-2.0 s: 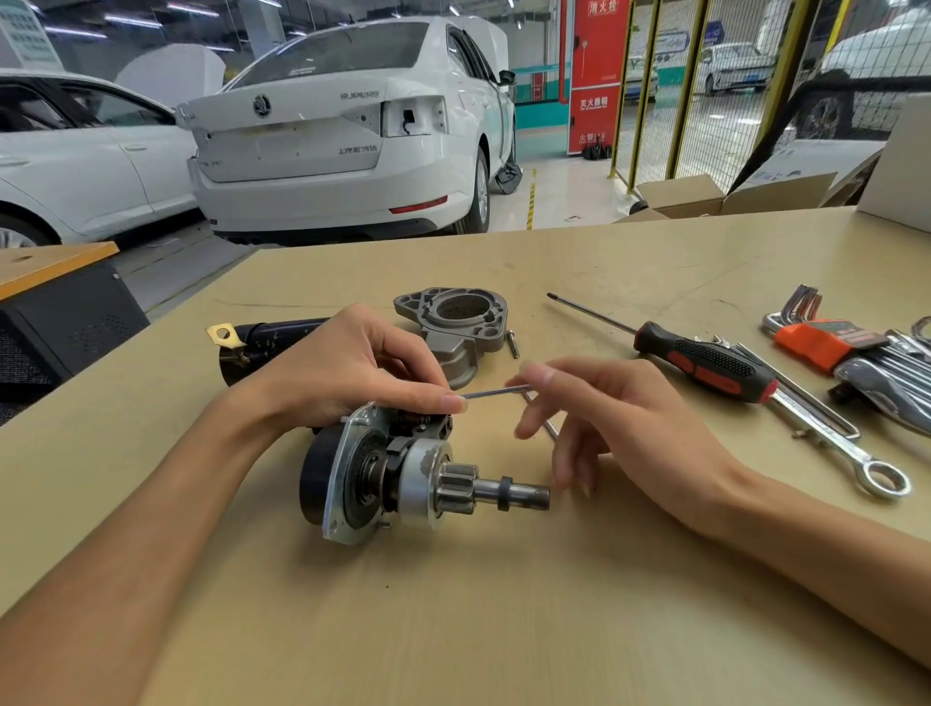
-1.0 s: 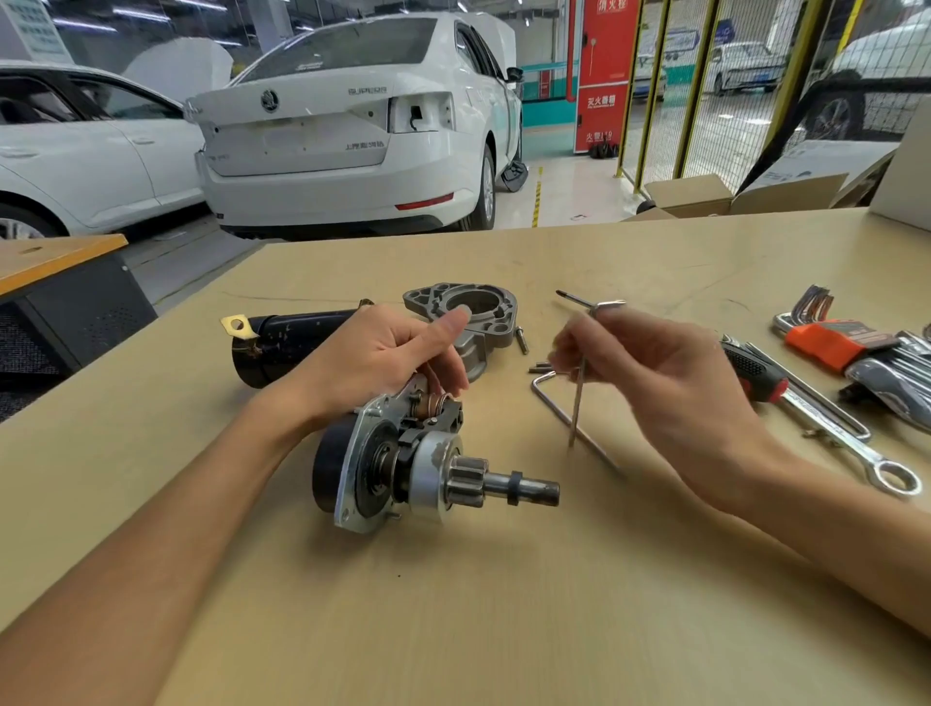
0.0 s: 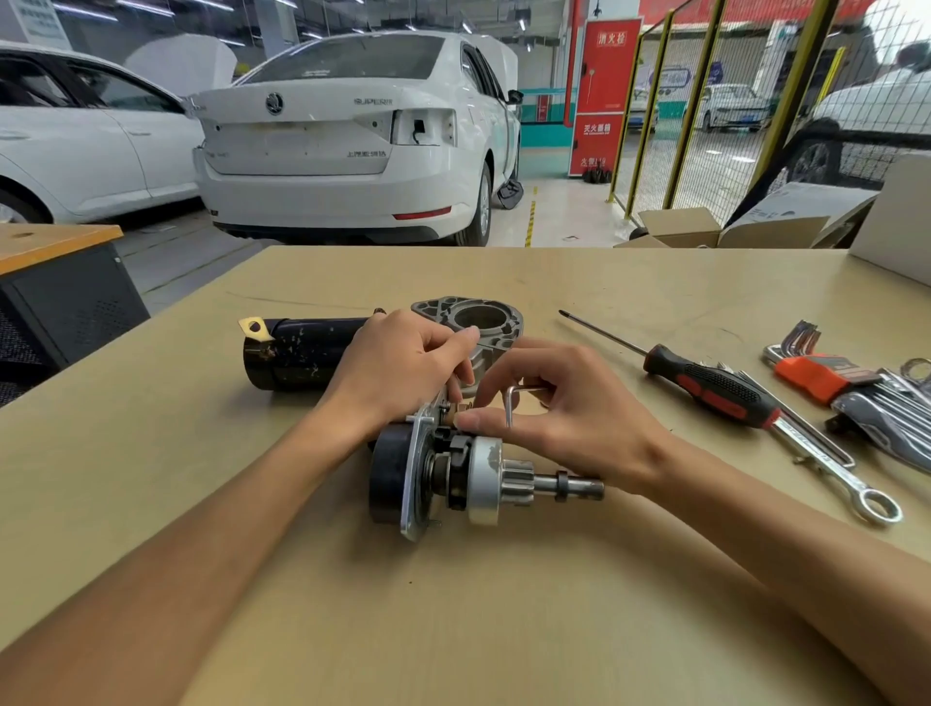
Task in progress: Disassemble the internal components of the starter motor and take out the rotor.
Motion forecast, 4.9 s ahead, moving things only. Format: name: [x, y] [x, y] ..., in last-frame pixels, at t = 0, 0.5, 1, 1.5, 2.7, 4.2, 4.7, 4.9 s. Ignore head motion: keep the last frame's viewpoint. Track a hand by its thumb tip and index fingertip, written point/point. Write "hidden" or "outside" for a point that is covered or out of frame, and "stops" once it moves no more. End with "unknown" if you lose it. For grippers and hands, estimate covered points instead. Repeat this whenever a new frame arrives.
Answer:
starter motor drive assembly with pinion gear: [457, 469] [448, 471] [451, 472] [445, 467] [440, 509] [473, 437] [469, 428] [478, 412]
small silver hex key: [521, 390] [508, 407] [499, 402] [559, 402] [532, 447] [484, 395] [549, 360] [538, 397]
left hand: [478, 324]/[472, 381] [480, 329]/[473, 382] [484, 326]/[464, 380] [491, 353]/[471, 409] [505, 343]/[474, 412] [491, 291]/[406, 368] [478, 268]/[419, 352] [487, 343]/[439, 332]
right hand: [454, 418]/[473, 409] [456, 409]/[470, 409] [449, 408]/[448, 401] [554, 403]/[559, 409] [457, 451]/[502, 500] [510, 408]/[477, 383] [485, 382]/[501, 387] [479, 438]/[495, 415]

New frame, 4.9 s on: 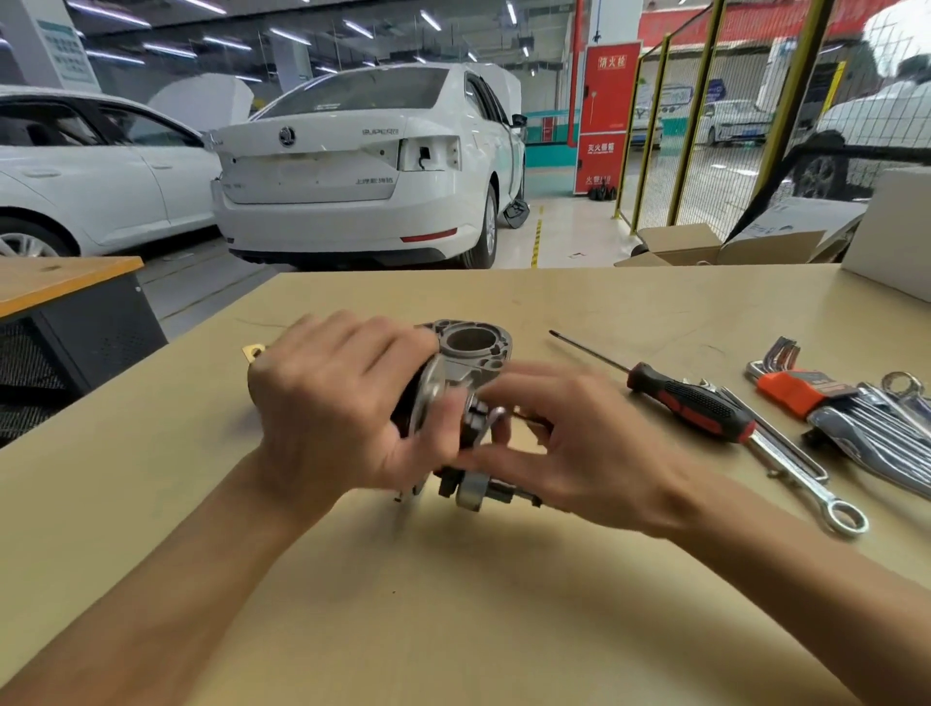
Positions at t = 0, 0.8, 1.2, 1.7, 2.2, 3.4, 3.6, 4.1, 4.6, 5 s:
starter motor drive assembly with pinion gear: [454, 429] [431, 464] [437, 460] [417, 427] [423, 428] [429, 428] [439, 431] [488, 462] [475, 458] [473, 467]
small silver hex key: [512, 415] [515, 447] [509, 473] [485, 451] [476, 420] [498, 422] [502, 373] [546, 367] [511, 383] [494, 402]
left hand: [453, 368]/[420, 356] [451, 526]/[410, 467] [462, 537]/[410, 514] [424, 400]/[415, 417] [440, 390]/[430, 414] [450, 378]/[438, 421] [459, 397]/[439, 420] [571, 521]/[487, 428] [566, 507]/[467, 408] [566, 513]/[471, 400]
right hand: [457, 454]/[474, 432] [485, 457]/[503, 455] [489, 475]/[518, 481] [443, 447]/[437, 444] [455, 427]/[444, 441] [463, 425]/[445, 415] [465, 395]/[474, 428] [520, 284]/[585, 333] [490, 293]/[551, 340] [465, 321]/[524, 362]

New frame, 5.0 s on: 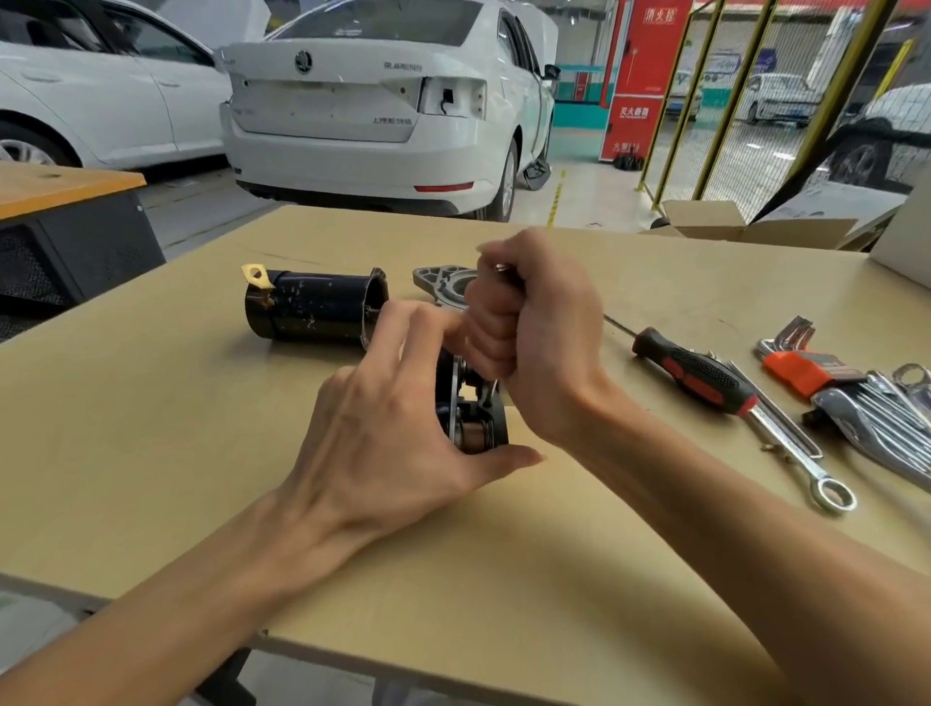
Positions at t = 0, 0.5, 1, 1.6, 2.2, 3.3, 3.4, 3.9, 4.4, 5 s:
starter motor drive assembly with pinion gear: [468, 405] [467, 395] [464, 397] [460, 408] [443, 411] [444, 410] [444, 410] [464, 400] [453, 396] [465, 383]
small silver hex key: [498, 342] [509, 310] [490, 333] [519, 300] [469, 342] [469, 352] [466, 353] [564, 307] [542, 385] [600, 442]
left hand: [559, 459]/[474, 337] [557, 450]/[463, 334] [553, 458]/[463, 336] [452, 358]/[406, 402] [454, 331]/[405, 391] [416, 328]/[400, 386] [415, 327]/[399, 385] [438, 327]/[407, 386] [460, 345]/[429, 376] [460, 329]/[420, 376]
right hand: [476, 254]/[534, 301] [501, 200]/[555, 259] [479, 250]/[534, 306] [517, 189]/[580, 246] [452, 259]/[501, 313] [455, 283]/[503, 332] [457, 271]/[503, 324] [555, 188]/[599, 248] [462, 441]/[523, 450] [475, 414]/[504, 432]

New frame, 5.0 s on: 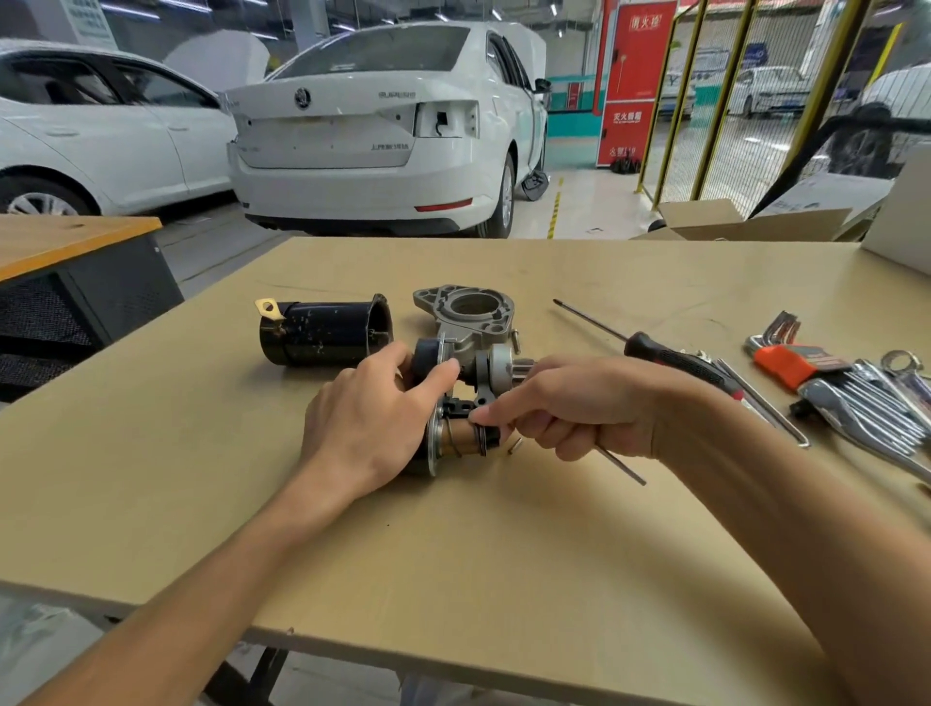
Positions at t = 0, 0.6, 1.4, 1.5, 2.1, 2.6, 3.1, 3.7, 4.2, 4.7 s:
starter motor drive assembly with pinion gear: [463, 396] [466, 385] [449, 391] [450, 389] [461, 404] [459, 406] [455, 403] [446, 390] [444, 391] [440, 383]
small silver hex key: [589, 443] [592, 444] [551, 462] [555, 461] [650, 381] [637, 397] [613, 308] [592, 342] [510, 456] [510, 456]
red and black screwdriver: [666, 358] [666, 358] [666, 358] [666, 358] [666, 358] [666, 358] [666, 358] [666, 358] [665, 357] [627, 372]
left hand: [454, 346]/[421, 391] [445, 347]/[413, 390] [424, 334]/[398, 376] [423, 334]/[398, 380] [427, 339]/[410, 389] [425, 340]/[416, 390] [421, 337]/[411, 389] [402, 335]/[404, 374] [395, 336]/[400, 377] [375, 333]/[384, 372]
right hand: [473, 423]/[500, 439] [461, 422]/[502, 420] [424, 417]/[498, 458] [419, 412]/[477, 457] [509, 360]/[550, 396] [496, 401]/[544, 425] [566, 237]/[543, 290] [591, 299]/[562, 338] [627, 351]/[658, 334] [597, 384]/[590, 378]

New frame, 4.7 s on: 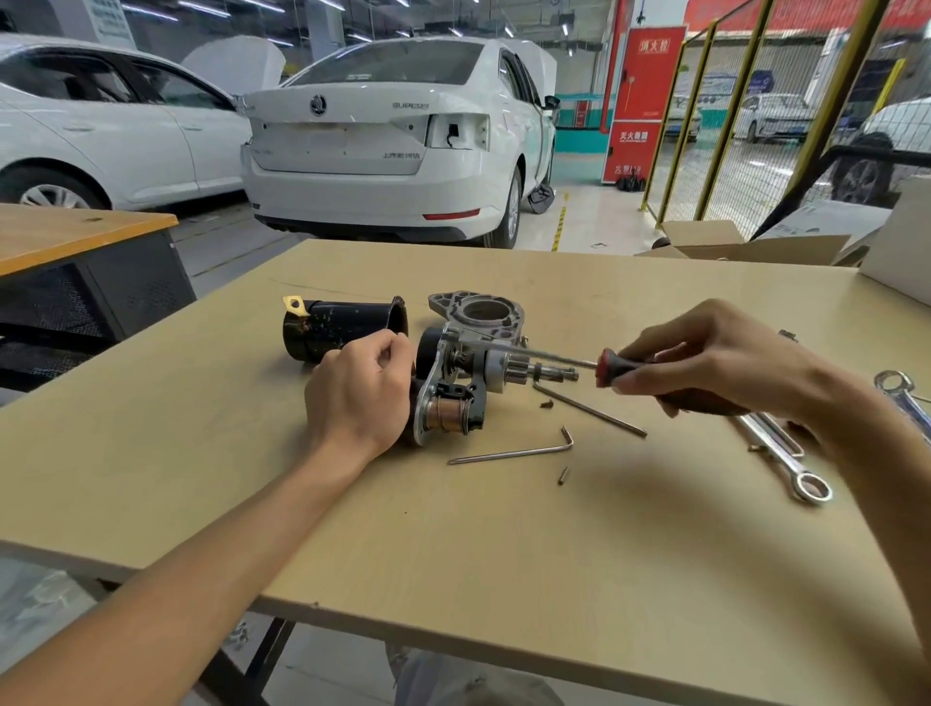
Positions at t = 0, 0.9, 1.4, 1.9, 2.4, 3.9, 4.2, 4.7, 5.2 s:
red and black screwdriver: [640, 374] [646, 408] [647, 404] [645, 407] [646, 405] [641, 407] [638, 401] [628, 396] [617, 388]
left hand: [399, 332]/[403, 370] [404, 337]/[395, 380] [406, 338]/[395, 383] [407, 339]/[396, 383] [408, 337]/[397, 383] [406, 340]/[393, 386] [410, 335]/[394, 384] [407, 335]/[397, 372] [460, 361]/[414, 357]
right hand: [609, 387]/[601, 382] [617, 427]/[615, 418] [633, 413]/[614, 410] [628, 416]/[615, 416] [634, 413]/[613, 411] [627, 419]/[614, 417] [629, 415]/[614, 411] [608, 416]/[600, 398] [583, 401]/[602, 396]

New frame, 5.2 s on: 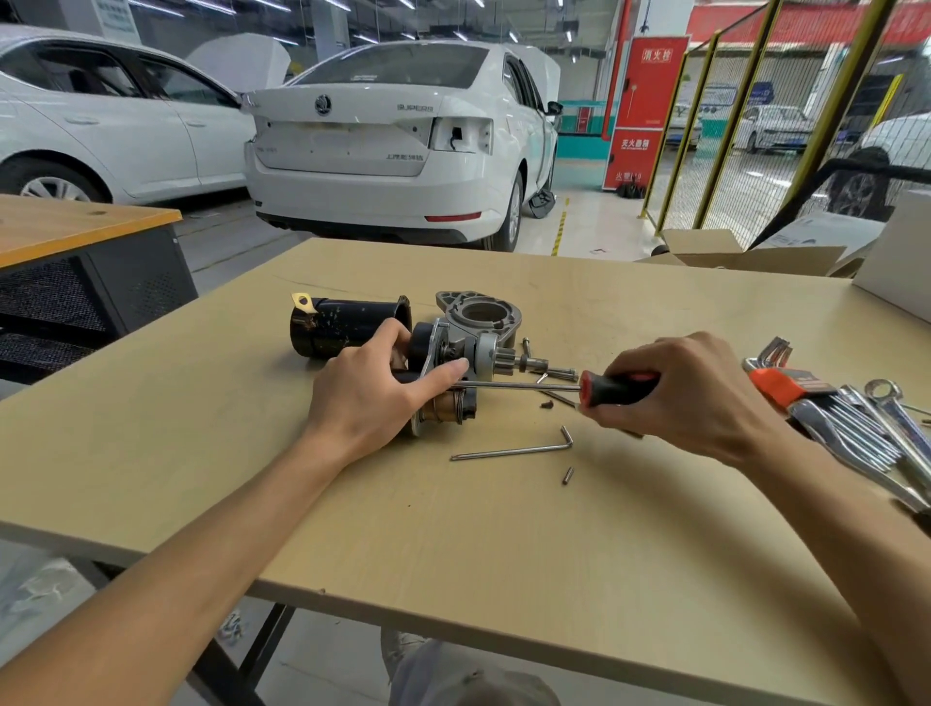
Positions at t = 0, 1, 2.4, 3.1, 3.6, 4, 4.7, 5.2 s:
red and black screwdriver: [617, 389] [610, 375] [606, 366] [604, 376] [604, 376] [604, 377] [604, 366] [605, 367]
left hand: [464, 360]/[418, 355] [400, 341]/[397, 358] [407, 334]/[394, 359] [423, 343]/[393, 360] stops
right hand: [583, 401]/[601, 397] [623, 339]/[613, 337] [632, 344]/[630, 361] [625, 339]/[624, 380] [625, 348]/[634, 385] [625, 345]/[635, 383] [627, 344]/[624, 368] [628, 340]/[622, 369]

